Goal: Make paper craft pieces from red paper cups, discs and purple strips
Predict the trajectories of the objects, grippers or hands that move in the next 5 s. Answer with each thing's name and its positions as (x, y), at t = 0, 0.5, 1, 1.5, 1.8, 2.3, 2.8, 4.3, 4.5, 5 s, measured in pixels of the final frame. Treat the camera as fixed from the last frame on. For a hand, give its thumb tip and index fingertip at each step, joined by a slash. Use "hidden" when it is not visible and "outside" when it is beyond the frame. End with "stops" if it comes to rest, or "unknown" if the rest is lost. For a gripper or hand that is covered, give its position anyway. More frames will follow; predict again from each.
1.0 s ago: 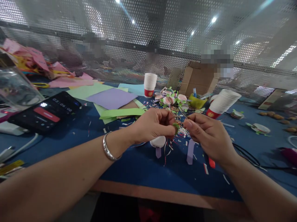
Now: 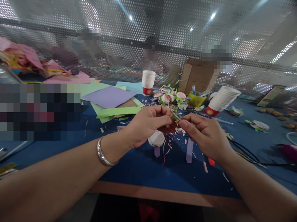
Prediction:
small green paper piece: (175, 117) (175, 119) (176, 121) (176, 122) (175, 122) (177, 122) (175, 124) (176, 118) stops
dark-handled scissors: (180, 118) (180, 121) (180, 123) (180, 123) (179, 122) (183, 113) (185, 122) (179, 119) stops
left hand: (176, 119)/(171, 119) (175, 124)/(173, 121) (173, 126)/(171, 121) (174, 127)/(171, 121) (174, 126)/(171, 123) (182, 124)/(175, 124) (179, 131)/(175, 127) (179, 120)/(171, 120) (180, 120)/(171, 120) (184, 120)/(173, 121)
right hand: (179, 121)/(181, 131) (178, 124)/(180, 133) (177, 125)/(180, 134) (177, 126)/(180, 134) (181, 124)/(186, 138) (181, 119)/(182, 126) (177, 125)/(179, 129) (178, 122)/(183, 134) (179, 123)/(184, 135) (180, 122)/(189, 136)

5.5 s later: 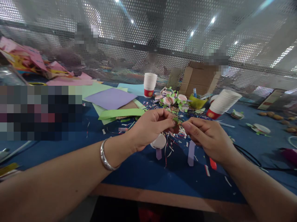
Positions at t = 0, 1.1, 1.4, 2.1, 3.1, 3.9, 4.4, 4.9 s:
small green paper piece: (176, 120) (176, 120) (171, 115) (175, 123) (181, 128) (181, 128) (179, 126) (179, 129)
dark-handled scissors: (181, 123) (182, 123) (181, 127) (176, 139) (184, 153) stops
left hand: (178, 122)/(173, 123) (177, 121)/(173, 122) (172, 117)/(169, 116) (174, 126)/(177, 123) (181, 127)/(180, 125) (185, 128)/(178, 128) (177, 126)/(177, 127) (179, 129)/(176, 126)
right hand: (183, 123)/(190, 137) (182, 122)/(188, 135) (177, 128)/(186, 137) (180, 137)/(178, 143) (184, 130)/(183, 133) (181, 130)/(180, 133) (180, 130)/(178, 131) (181, 132)/(182, 134)

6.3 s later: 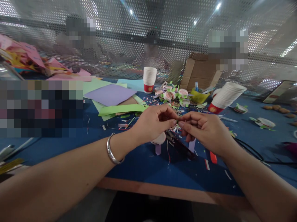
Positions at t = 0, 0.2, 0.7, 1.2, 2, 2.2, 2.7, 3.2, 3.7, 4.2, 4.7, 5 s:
small green paper piece: (178, 121) (177, 122) (176, 123) (176, 122) (143, 134) (141, 132) hidden hidden hidden hidden hidden hidden
red marker pen: (213, 157) (213, 157) (213, 157) (213, 157) (213, 157) (213, 157) (202, 144) (158, 101) (150, 107) (154, 110) stops
left hand: (178, 124)/(177, 120) (176, 125)/(177, 120) (175, 125)/(175, 116) (176, 124)/(174, 116) (143, 132)/(145, 135) (144, 129)/(144, 130) (162, 152)/(157, 131) (156, 145)/(160, 132) (158, 147)/(161, 133) stops
right hand: (176, 124)/(177, 124) (177, 122)/(178, 124) (179, 122)/(179, 127) (178, 122)/(178, 127) (193, 131)/(193, 134) (208, 137)/(204, 139) (213, 147)/(204, 146) (176, 125)/(176, 122) (166, 128)/(163, 125) (172, 129)/(168, 133) (169, 130)/(164, 127) (171, 133)/(165, 130)

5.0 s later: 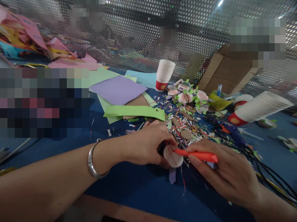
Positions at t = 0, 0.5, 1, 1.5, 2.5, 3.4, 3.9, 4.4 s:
red marker pen: (197, 155) (194, 148) (192, 155) (197, 154) (191, 154) (195, 157) (187, 151) (192, 156)
right hand: (193, 158)/(186, 153) (192, 148)/(187, 146) (192, 157)/(185, 154) (195, 153)/(190, 152) (192, 154)/(185, 151) (196, 152)/(194, 161) (188, 151)/(182, 149) (193, 150)/(192, 161)

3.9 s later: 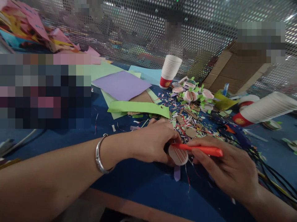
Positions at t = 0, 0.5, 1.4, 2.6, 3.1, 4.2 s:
red marker pen: (199, 149) (204, 154) (202, 154) (200, 151) (196, 150) (199, 150)
left hand: (175, 166)/(179, 147) (176, 166)/(180, 147) (176, 166)/(180, 147) (178, 165)/(179, 148) (182, 166)/(176, 150) (177, 166)/(178, 149)
right hand: (195, 149)/(189, 146) (200, 148)/(199, 159) (199, 149)/(196, 156) (197, 148)/(192, 150) (193, 150)/(186, 149) (192, 150)/(186, 147)

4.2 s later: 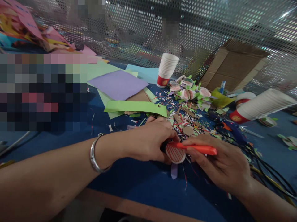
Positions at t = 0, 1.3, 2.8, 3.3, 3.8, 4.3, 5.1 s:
red marker pen: (195, 148) (191, 143) (196, 154) (204, 145) (198, 155) (206, 145) (207, 147)
right hand: (189, 148)/(183, 145) (190, 141)/(185, 144) (192, 152)/(185, 153) (201, 140)/(196, 144) (195, 151)/(189, 154) (201, 142)/(196, 143) (202, 144)/(197, 146)

